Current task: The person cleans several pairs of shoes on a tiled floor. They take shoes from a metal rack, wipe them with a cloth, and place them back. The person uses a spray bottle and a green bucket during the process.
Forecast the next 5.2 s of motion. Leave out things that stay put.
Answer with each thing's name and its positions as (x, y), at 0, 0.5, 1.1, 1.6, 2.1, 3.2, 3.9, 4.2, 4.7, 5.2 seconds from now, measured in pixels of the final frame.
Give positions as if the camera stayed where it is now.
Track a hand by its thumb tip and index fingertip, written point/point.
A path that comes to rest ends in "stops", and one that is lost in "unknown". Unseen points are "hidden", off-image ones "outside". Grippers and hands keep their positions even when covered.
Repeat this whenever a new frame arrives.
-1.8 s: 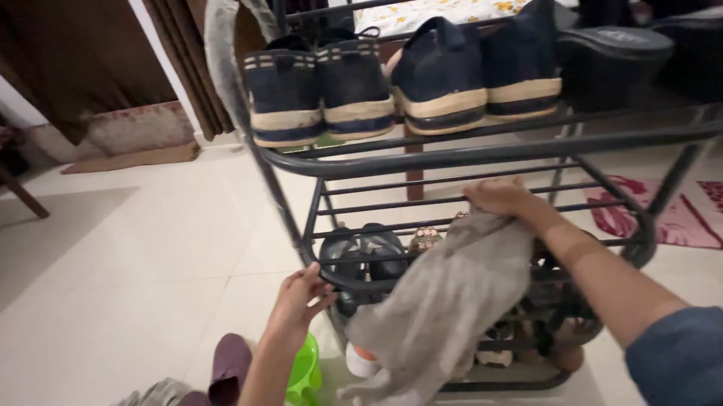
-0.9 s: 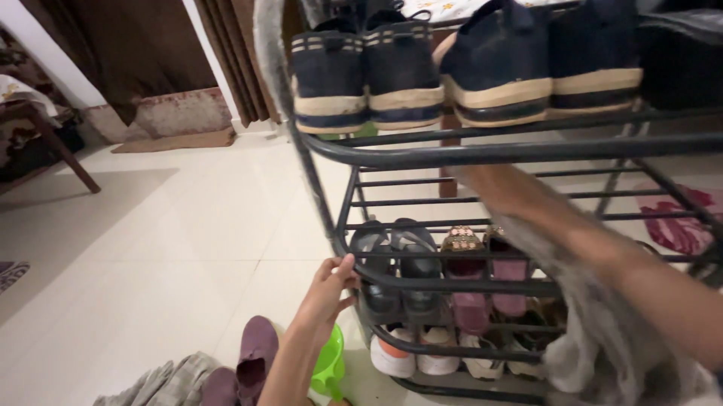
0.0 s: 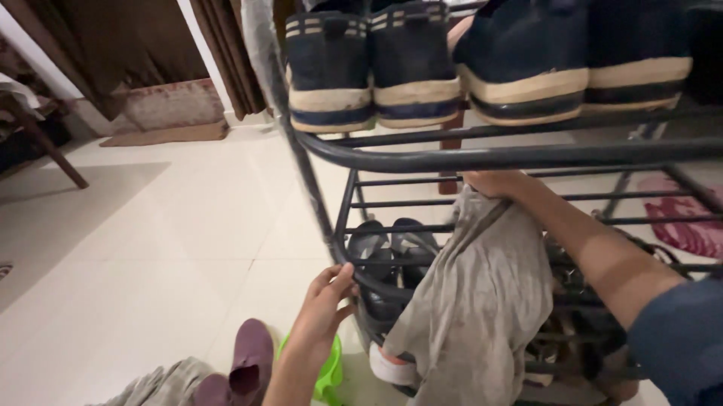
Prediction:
plain grey cloth: (477, 299) (572, 288) (601, 276) (520, 272) (496, 287) (618, 293) (604, 292) (610, 332) outside outside
left hand: (349, 267)/(356, 269) (355, 265)/(336, 268) (428, 213)/(403, 198) (430, 203)/(401, 196) (424, 210)/(399, 196) (417, 212)/(397, 203) (569, 349)/(562, 277) (641, 362)/(627, 345) outside outside
right hand: (461, 172)/(465, 172) (583, 170)/(588, 182) (554, 148)/(555, 142) (432, 159)/(431, 152) (417, 162)/(413, 152) (654, 173)/(653, 170) (704, 249)/(707, 227) (698, 327)/(674, 293) outside outside

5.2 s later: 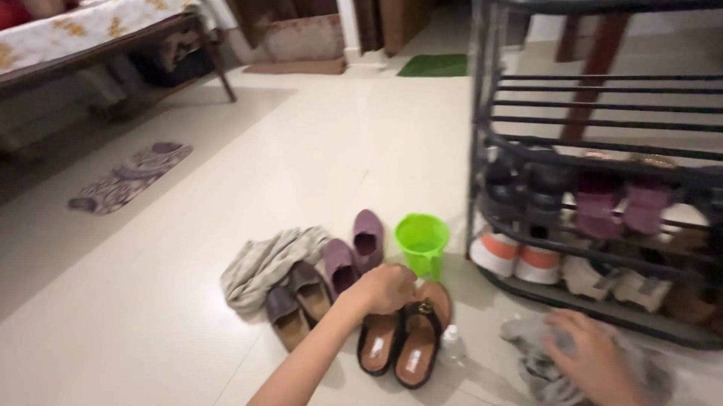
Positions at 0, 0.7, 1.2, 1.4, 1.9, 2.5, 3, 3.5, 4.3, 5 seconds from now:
plain grey cloth: (554, 363) (545, 327) stops
dark brown loafer: (287, 316) (287, 316) (297, 318) (296, 320) (303, 314) (302, 320) (280, 281) (368, 226) (548, 86) (511, 92)
dark brown loafer: (313, 293) (313, 293) (313, 293) (313, 293) (319, 286) (321, 294) (308, 257) (429, 217) (627, 85) (566, 92)
left hand: (411, 296)/(410, 289) (330, 310)/(325, 299) (316, 326)/(303, 309) (323, 321)/(297, 307) (327, 321)/(287, 317) (326, 361)/(320, 342) (300, 336)/(300, 315) (376, 319)/(381, 291) (556, 164)/(569, 126) (518, 136)/(531, 103)
right hand: (544, 339)/(549, 319) (362, 313)/(363, 302) (341, 309)/(342, 297) (342, 309)/(345, 293) (328, 317)/(329, 293) (338, 333)/(318, 308) (327, 312)/(308, 287) (456, 302)/(434, 256) (641, 157)/(628, 117) (576, 123)/(566, 100)

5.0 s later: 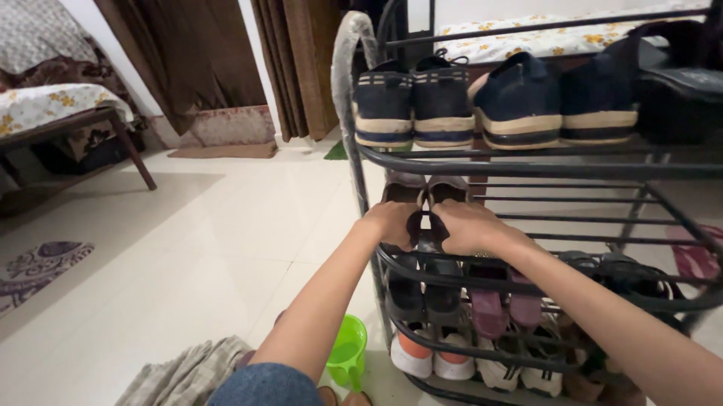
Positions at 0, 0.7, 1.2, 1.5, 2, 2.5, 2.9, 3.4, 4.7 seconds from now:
tan sandal with black straps: outside outside outside outside outside outside outside (501, 317) (497, 210)
tan sandal with black straps: outside outside outside outside outside outside outside (601, 335) (554, 215)
left hand: (407, 251)/(416, 217) (402, 250)/(412, 196) outside outside outside outside outside (572, 331)/(537, 334) (529, 212)/(523, 214)
right hand: (450, 242)/(441, 219) (426, 247)/(425, 217) outside outside outside outside outside (555, 344)/(549, 327) (525, 223)/(524, 217)

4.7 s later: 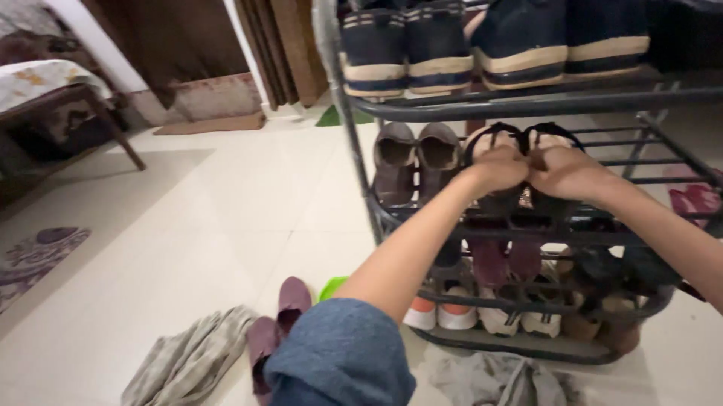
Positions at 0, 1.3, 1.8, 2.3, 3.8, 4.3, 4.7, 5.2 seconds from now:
purple slip-on shoe: (262, 352) (251, 365) (260, 366) (230, 365) (427, 362) (627, 359) outside (661, 142)
purple slip-on shoe: (293, 304) (282, 319) (291, 320) (280, 345) (557, 399) outside outside outside
left hand: (529, 162)/(522, 166) (285, 387)/(276, 379) outside/(280, 394) (254, 399)/(256, 393) outside outside outside (714, 196)/outside
right hand: (525, 174)/(524, 167) (292, 378)/(276, 339) (293, 365)/(286, 353) (290, 383)/(285, 374) outside outside outside outside

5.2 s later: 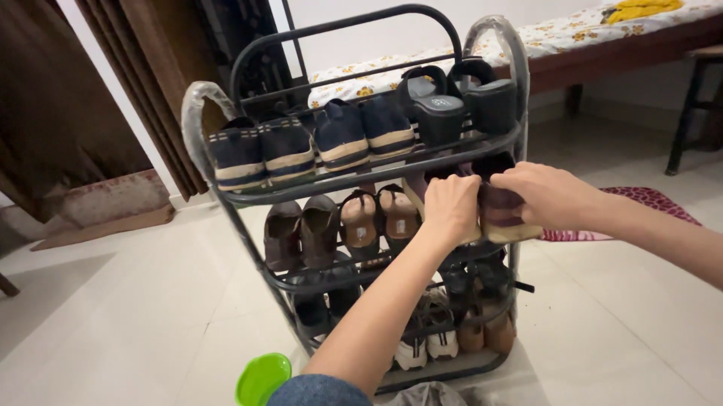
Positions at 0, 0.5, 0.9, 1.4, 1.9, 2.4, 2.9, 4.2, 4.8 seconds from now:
purple slip-on shoe: (435, 186) (441, 191) (436, 190) (436, 190) (426, 206) stops
purple slip-on shoe: (503, 197) (491, 206) (487, 201) (483, 198) (474, 202) stops
left hand: (468, 215)/(472, 199) (463, 209)/(469, 199) (460, 214)/(464, 204) (463, 219)/(466, 190) (382, 281)/(386, 246) (366, 300)/(370, 264) (363, 308)/(370, 267) outside outside
right hand: (519, 208)/(496, 186) (509, 213)/(484, 192) (505, 211)/(482, 190) (504, 217)/(489, 186) (551, 375)/(547, 343) (380, 340)/(378, 313) (394, 356)/(392, 328) outside/(355, 385) (342, 384)/(340, 357)

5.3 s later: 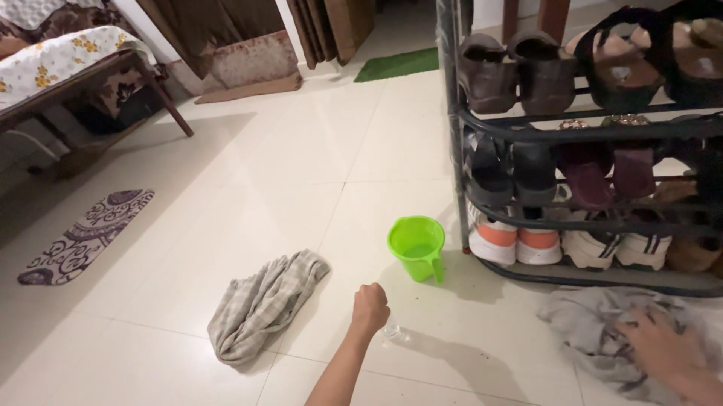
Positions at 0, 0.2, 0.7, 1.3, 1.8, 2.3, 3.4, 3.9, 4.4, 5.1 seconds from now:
plain grey cloth: (616, 336) (623, 339) (624, 339) (632, 336) (643, 340) stops
black flip-flop: (488, 166) (488, 166) (488, 166) (488, 166) (488, 166) (488, 166) (491, 162) (491, 164) (494, 162) (508, 166)
black flip-flop: (534, 166) (534, 166) (534, 166) (534, 166) (534, 166) (534, 166) (541, 160) (538, 164) (540, 161) (592, 169)
left hand: (380, 308)/(383, 303) (374, 311)/(378, 307) (373, 311)/(371, 303) (416, 254)/(410, 267) (410, 256)/(404, 263) (404, 257)/(403, 267) (526, 198)/(495, 180) (519, 198)/(487, 173) (521, 190)/(480, 169) (535, 198)/(495, 176)
right hand: (633, 356)/(615, 323) (648, 352)/(629, 324) (653, 361)/(632, 328) (654, 367)/(632, 334) (599, 308)/(604, 294) (553, 246)/(554, 240) (543, 203)/(547, 169) (524, 201)/(545, 162) (524, 190)/(564, 156) (572, 200)/(619, 162)

